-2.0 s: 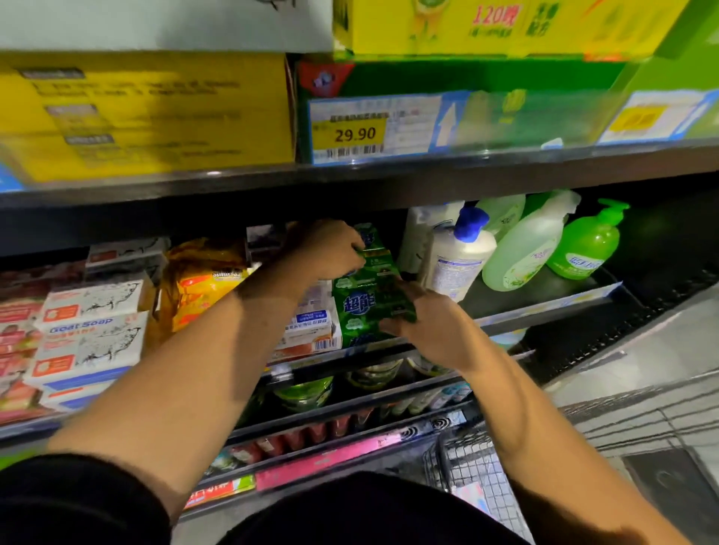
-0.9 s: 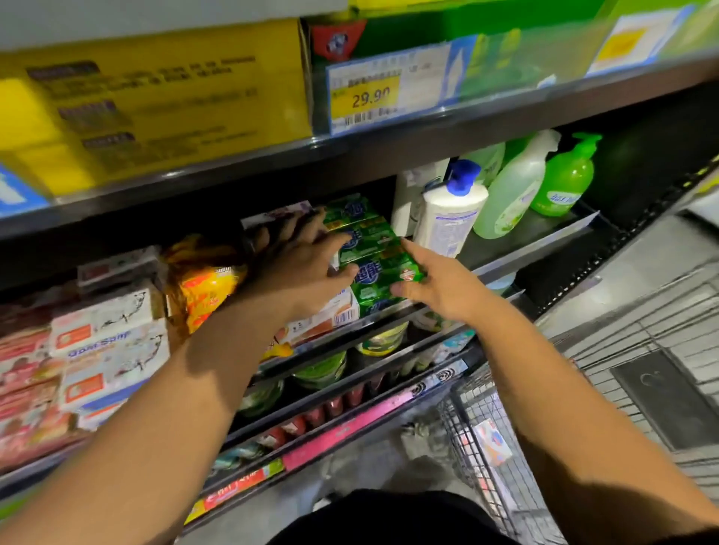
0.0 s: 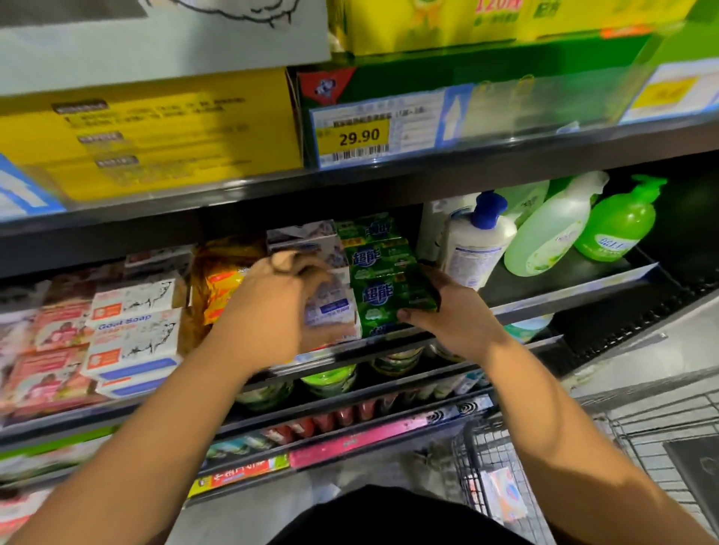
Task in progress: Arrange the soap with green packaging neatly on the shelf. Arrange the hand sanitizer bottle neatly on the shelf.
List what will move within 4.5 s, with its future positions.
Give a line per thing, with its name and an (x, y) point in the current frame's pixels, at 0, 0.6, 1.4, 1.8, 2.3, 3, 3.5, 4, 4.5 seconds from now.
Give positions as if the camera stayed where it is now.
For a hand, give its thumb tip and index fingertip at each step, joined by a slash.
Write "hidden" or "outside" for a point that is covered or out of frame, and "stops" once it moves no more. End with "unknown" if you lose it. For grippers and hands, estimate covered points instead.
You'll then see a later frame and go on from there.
green soap pack: (394, 291) (393, 294) (411, 288) stops
white hand wash bottle with blue pump: (475, 245) (475, 245) (473, 249) (468, 250) (524, 291) (482, 312) (502, 323) (501, 331) (498, 341)
left hand: (353, 326)/(326, 283) (345, 339)/(347, 318) (374, 296)/(358, 292) (456, 263)/(431, 242) (587, 335)/(530, 274) (492, 288)/(472, 288) (547, 328)/(501, 293) (517, 307)/(486, 298) (547, 359)/(489, 326)
right hand: (402, 310)/(412, 263) (399, 309)/(414, 263) (476, 284)/(481, 275) (479, 267)/(487, 236) (567, 276)/(548, 277) (527, 299)/(521, 286) (525, 332)/(528, 305) (549, 327)/(540, 326) (527, 338)/(525, 313)

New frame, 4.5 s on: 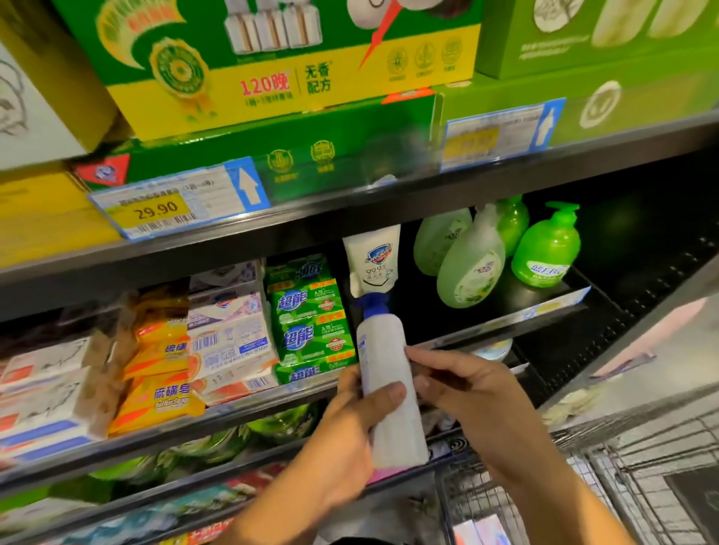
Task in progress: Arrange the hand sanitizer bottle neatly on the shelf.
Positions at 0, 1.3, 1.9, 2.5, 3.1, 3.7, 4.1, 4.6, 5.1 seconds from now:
white hand wash bottle with blue pump: (389, 384) (410, 369) (415, 367) (391, 346) (374, 304) (368, 306) (364, 306) (376, 259) (371, 258)
white hand wash bottle with blue pump: (373, 258) (373, 258) (373, 258) (373, 258) (373, 258) (377, 245) (387, 267) (422, 298) (424, 298)
left hand: (414, 405)/(396, 367) (417, 388)/(409, 339) (432, 367)/(405, 342) (400, 399)/(414, 341) (396, 287)/(358, 260) (382, 272)/(342, 280) (379, 274)/(341, 283) (391, 257)/(364, 224) (400, 308)/(386, 268)
right hand: (415, 381)/(406, 354) (431, 375)/(426, 327) (442, 350)/(415, 347) (379, 385)/(397, 325) (411, 284)/(400, 266) (379, 243)/(391, 212) (377, 248)/(399, 249) (421, 283)/(444, 253) (432, 266)/(439, 254)

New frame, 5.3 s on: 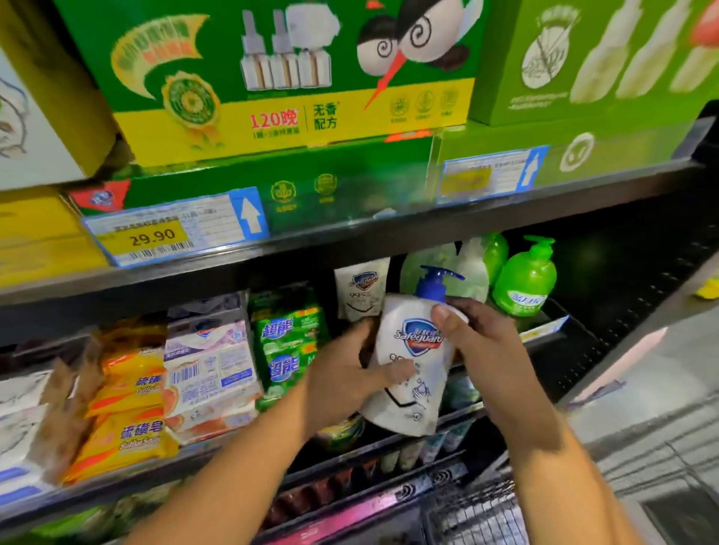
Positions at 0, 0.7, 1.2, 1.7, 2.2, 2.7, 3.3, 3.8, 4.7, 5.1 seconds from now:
white hand wash bottle with blue pump: (411, 362) (427, 387) (406, 382) (407, 367) (402, 375) (423, 386) (425, 379) (420, 404) (403, 382) (392, 318)
left hand: (417, 371)/(402, 337) (416, 378)/(417, 351) (417, 374)/(418, 365) (382, 353)/(396, 343) (405, 377)/(413, 371) (423, 393)/(417, 368) (411, 424)/(407, 342) (437, 400)/(410, 371) (399, 411)/(406, 367) (399, 327)/(380, 277)
right hand: (438, 312)/(427, 312) (460, 392)/(450, 370) (430, 382)/(424, 373) (434, 378)/(436, 368) (427, 381)/(421, 365) (441, 385)/(444, 352) (449, 397)/(451, 341) (438, 397)/(420, 385) (397, 400)/(416, 356) (413, 333)/(412, 302)

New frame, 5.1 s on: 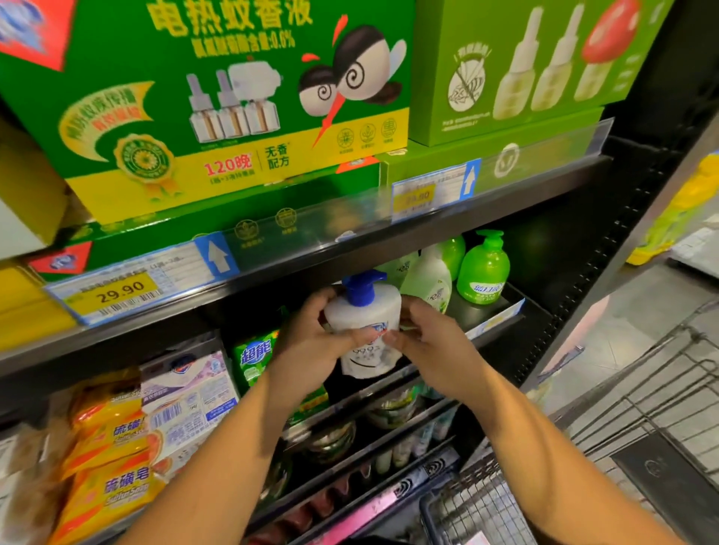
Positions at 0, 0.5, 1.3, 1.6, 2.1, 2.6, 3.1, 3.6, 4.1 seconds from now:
white hand wash bottle with blue pump: (366, 327) (348, 319) stops
pale green pump bottle: (427, 283) (427, 283) (435, 289) (461, 286) (506, 340) (452, 353) (386, 409) (384, 426) (425, 410)
left hand: (373, 335)/(350, 289) (355, 324)/(329, 293) (417, 313)/(391, 295) (433, 310)/(414, 293) (461, 355)/(444, 334) (476, 411)/(457, 365) (397, 405)/(410, 391) (426, 450)/(431, 400) (422, 418)/(449, 393)
right hand: (387, 337)/(383, 308) (368, 324)/(369, 306) (437, 305)/(440, 272) (464, 303)/(466, 274) (492, 377)/(489, 350) (468, 398)/(462, 361) (450, 423)/(437, 411) (445, 438)/(437, 404) (446, 418)/(452, 427)

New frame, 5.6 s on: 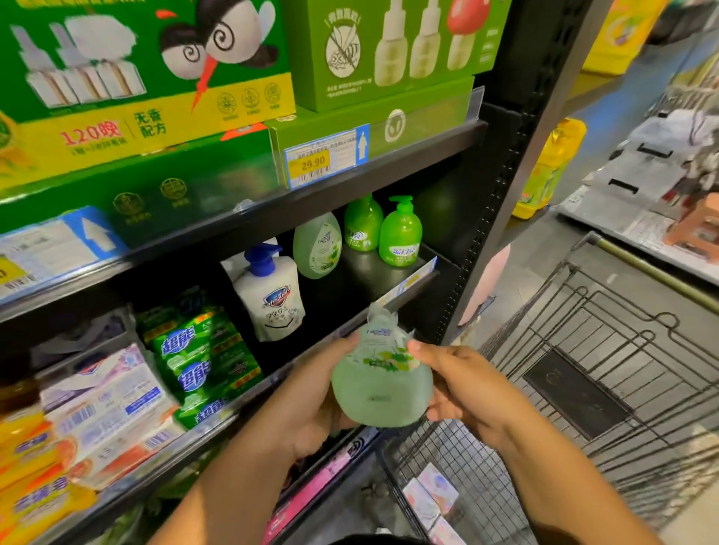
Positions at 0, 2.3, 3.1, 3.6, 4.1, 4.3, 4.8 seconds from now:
pale green pump bottle: (382, 371) (330, 275) (326, 278) (331, 242) (325, 244) stops
pale green pump bottle: (317, 245) (317, 245) (350, 238) (403, 234) (419, 246) (418, 277) (429, 307)
left hand: (367, 335)/(389, 353) (350, 279)/(335, 267) (347, 292)/(326, 265) (333, 258)/(305, 223) (383, 268)/(379, 245) (421, 302)/(397, 269) (449, 319)/(411, 290)
right hand: (405, 342)/(396, 374) (346, 239)/(345, 216) (350, 247)/(356, 239) (404, 245)/(412, 212) (427, 254)/(423, 232) (432, 277)/(421, 261) (457, 320)/(442, 298)

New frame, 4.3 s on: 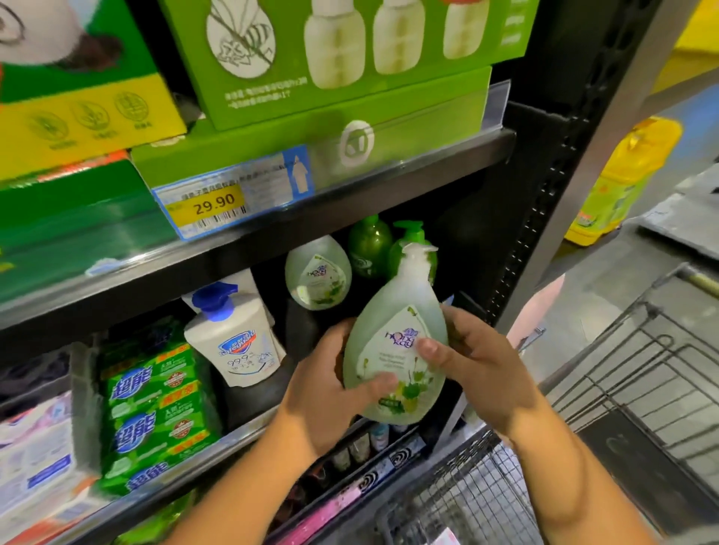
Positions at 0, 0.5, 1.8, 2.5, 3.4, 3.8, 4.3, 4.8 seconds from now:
pale green pump bottle: (395, 346) (401, 398) (321, 403) (343, 413) (335, 418) (316, 457) (345, 447) (336, 422)
left hand: (402, 377)/(376, 326) (422, 427)/(392, 357) (341, 427)/(354, 382) (292, 435)/(336, 399) (336, 479)/(316, 390) (307, 475)/(297, 385) (337, 404)/(362, 422) (340, 407)/(333, 387)
right hand: (420, 344)/(413, 315) (446, 415)/(427, 379) (361, 419)/(351, 387) (386, 418)/(383, 408) (377, 474)/(380, 391) (359, 471)/(362, 386) (381, 400)/(381, 442) (363, 422)/(352, 399)

